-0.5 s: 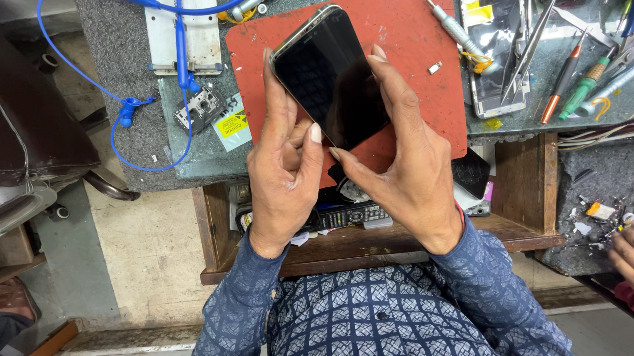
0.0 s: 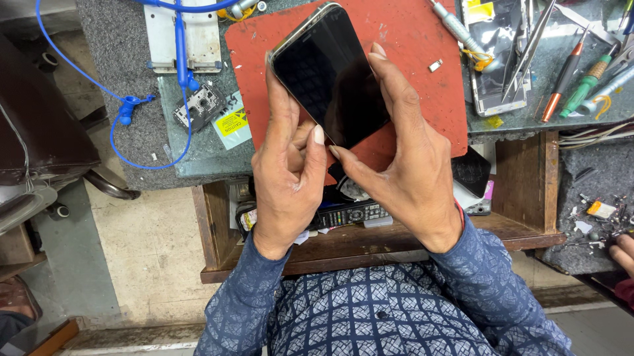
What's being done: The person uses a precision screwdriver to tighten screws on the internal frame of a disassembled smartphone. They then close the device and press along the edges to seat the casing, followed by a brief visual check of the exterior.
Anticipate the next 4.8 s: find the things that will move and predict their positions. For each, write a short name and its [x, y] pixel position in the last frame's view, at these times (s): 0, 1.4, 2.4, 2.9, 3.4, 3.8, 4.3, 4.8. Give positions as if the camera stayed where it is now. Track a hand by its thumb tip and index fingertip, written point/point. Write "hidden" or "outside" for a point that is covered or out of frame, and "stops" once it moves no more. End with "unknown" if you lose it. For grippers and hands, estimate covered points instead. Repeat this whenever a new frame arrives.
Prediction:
black smartphone: [331, 76] [346, 83] [343, 83] [343, 77] [343, 77] [342, 74] [341, 70] [358, 74]
left hand: [318, 130]/[267, 74] [326, 125]/[312, 47] [326, 157]/[310, 86] [321, 144]/[311, 84] [323, 141]/[316, 85] [322, 136]/[318, 87] [326, 142]/[318, 91] [341, 153]/[335, 101]
right hand: [336, 148]/[381, 64] [357, 166]/[377, 66] [341, 164]/[380, 75] [333, 158]/[381, 69] [331, 154]/[387, 73] [334, 148]/[396, 82] [344, 154]/[401, 64] [348, 159]/[409, 87]

